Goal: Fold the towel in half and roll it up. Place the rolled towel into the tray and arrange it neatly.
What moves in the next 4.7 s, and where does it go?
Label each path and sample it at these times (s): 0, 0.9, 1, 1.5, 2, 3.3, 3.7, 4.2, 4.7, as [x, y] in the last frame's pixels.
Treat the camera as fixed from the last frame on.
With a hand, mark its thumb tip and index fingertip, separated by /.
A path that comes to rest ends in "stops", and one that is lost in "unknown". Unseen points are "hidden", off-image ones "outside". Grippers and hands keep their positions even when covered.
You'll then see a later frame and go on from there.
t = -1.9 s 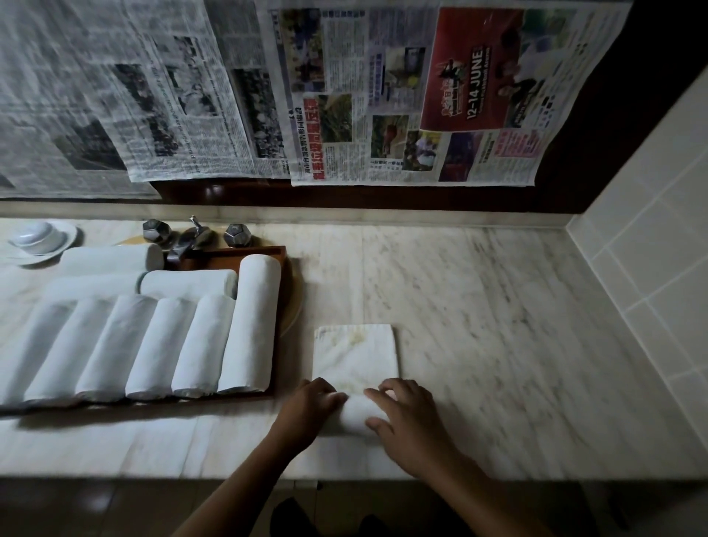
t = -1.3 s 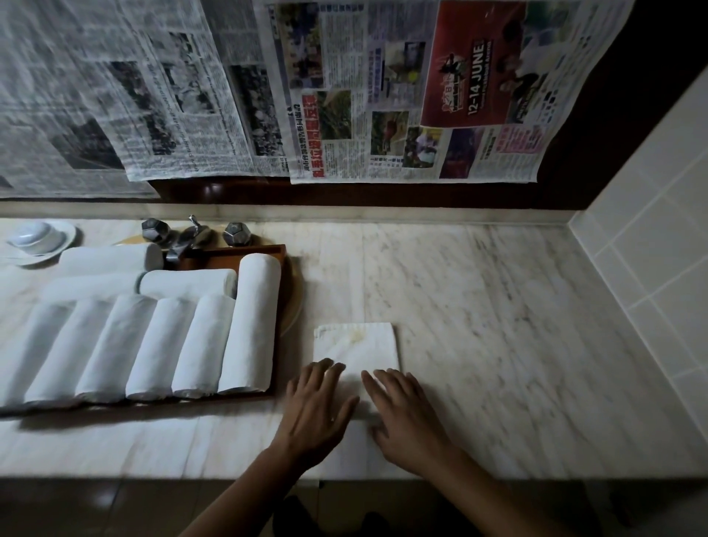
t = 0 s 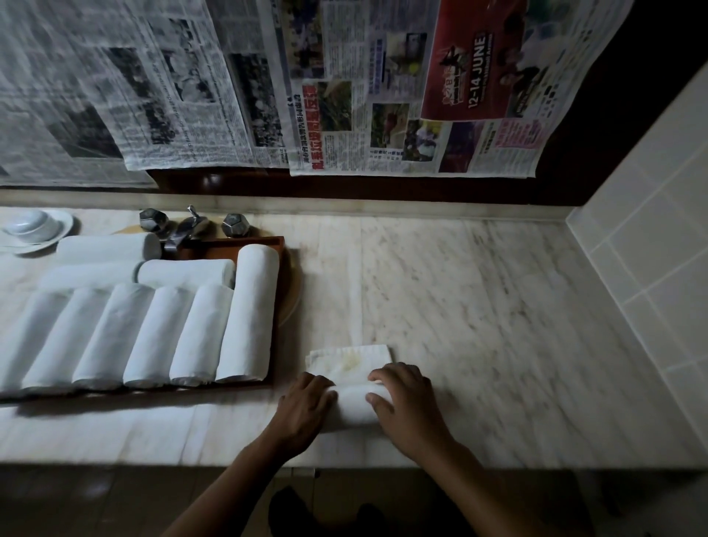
white hand towel: [353, 396] [345, 396] [345, 397] [342, 389] [341, 385] [186, 298] [172, 278] [177, 265] [185, 279]
wooden tray of rolled towels: [146, 316] [146, 316] [146, 316] [146, 316] [146, 316] [146, 316] [132, 329] [132, 364] [135, 362]
left hand: [334, 388]/[334, 390] [329, 382]/[324, 380] [330, 380]/[324, 381] [325, 366]/[322, 371] [326, 364]/[320, 363] [129, 401]/[137, 402] [118, 400]/[124, 401] [100, 454]/[108, 443] [95, 454]/[100, 442]
right hand: [370, 396]/[371, 381] [369, 420]/[355, 376] [370, 421]/[356, 373] [375, 432]/[352, 369] [362, 415]/[348, 359] [163, 321]/[203, 280] [157, 294]/[195, 261] [174, 276]/[191, 245] [183, 278]/[196, 264]

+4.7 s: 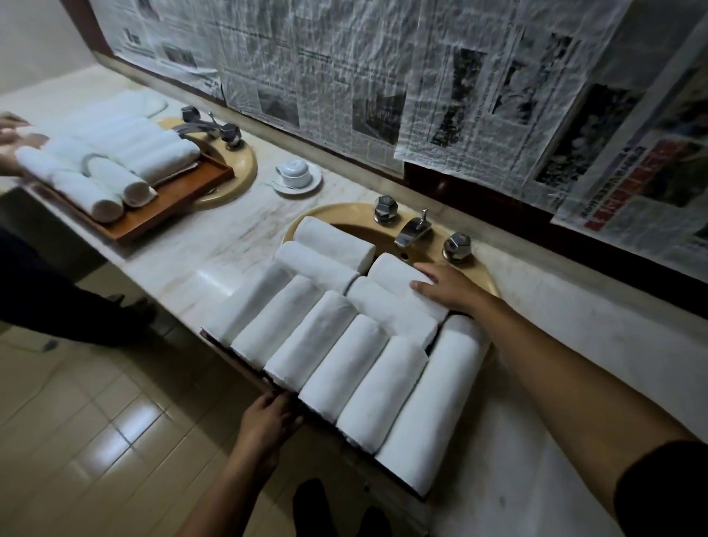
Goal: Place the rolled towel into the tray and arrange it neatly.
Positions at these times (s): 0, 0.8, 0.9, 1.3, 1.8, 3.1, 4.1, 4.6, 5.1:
white hand towel: [406, 283] [408, 283] [408, 283] [408, 283] [408, 283] [484, 325] outside outside outside
wooden tray of rolled towels: [348, 345] [352, 347] [351, 343] [352, 343] [350, 340] [398, 377] outside outside outside
left hand: [286, 400]/[293, 394] [289, 394]/[274, 387] [288, 394]/[280, 390] [288, 399]/[287, 392] [198, 328]/[196, 319] [279, 310]/[290, 318] [696, 473]/[641, 468] outside outside
right hand: [409, 285]/[413, 270] [471, 332]/[481, 307] [473, 367]/[484, 345] [451, 415]/[434, 413] [457, 416]/[443, 419] [527, 511]/[519, 497] outside unknown

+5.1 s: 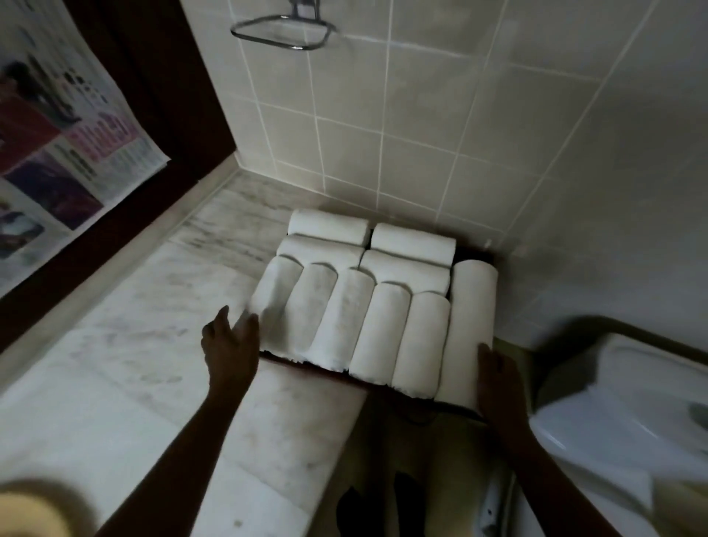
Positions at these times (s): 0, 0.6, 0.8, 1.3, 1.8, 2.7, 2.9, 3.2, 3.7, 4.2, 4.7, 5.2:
white hand towel: [413, 244] [400, 248] [385, 237] [357, 209] [350, 198] stops
wooden tray of rolled towels: [374, 313] [347, 306] [333, 292] [309, 264] [308, 256] [316, 257] stops
left hand: [257, 317]/[230, 315] [323, 382]/[329, 380] [307, 359]/[315, 358] [286, 314]/[291, 313] [284, 305]/[281, 305] [306, 293]/[284, 274] [302, 299]/[283, 278] [282, 279]/[263, 267] [269, 281]/[245, 257] [238, 263]/[215, 250] [210, 248]/[192, 231] [235, 215]/[224, 196]
right hand: [479, 348]/[478, 363] [413, 370]/[436, 360] [392, 352]/[414, 340] [358, 301]/[387, 302] [365, 296]/[379, 300] [351, 248]/[330, 236] [336, 243]/[308, 236] [323, 233]/[299, 227] [308, 223]/[276, 222] [281, 215]/[251, 211] [244, 211]/[222, 206] [268, 210]/[256, 190]

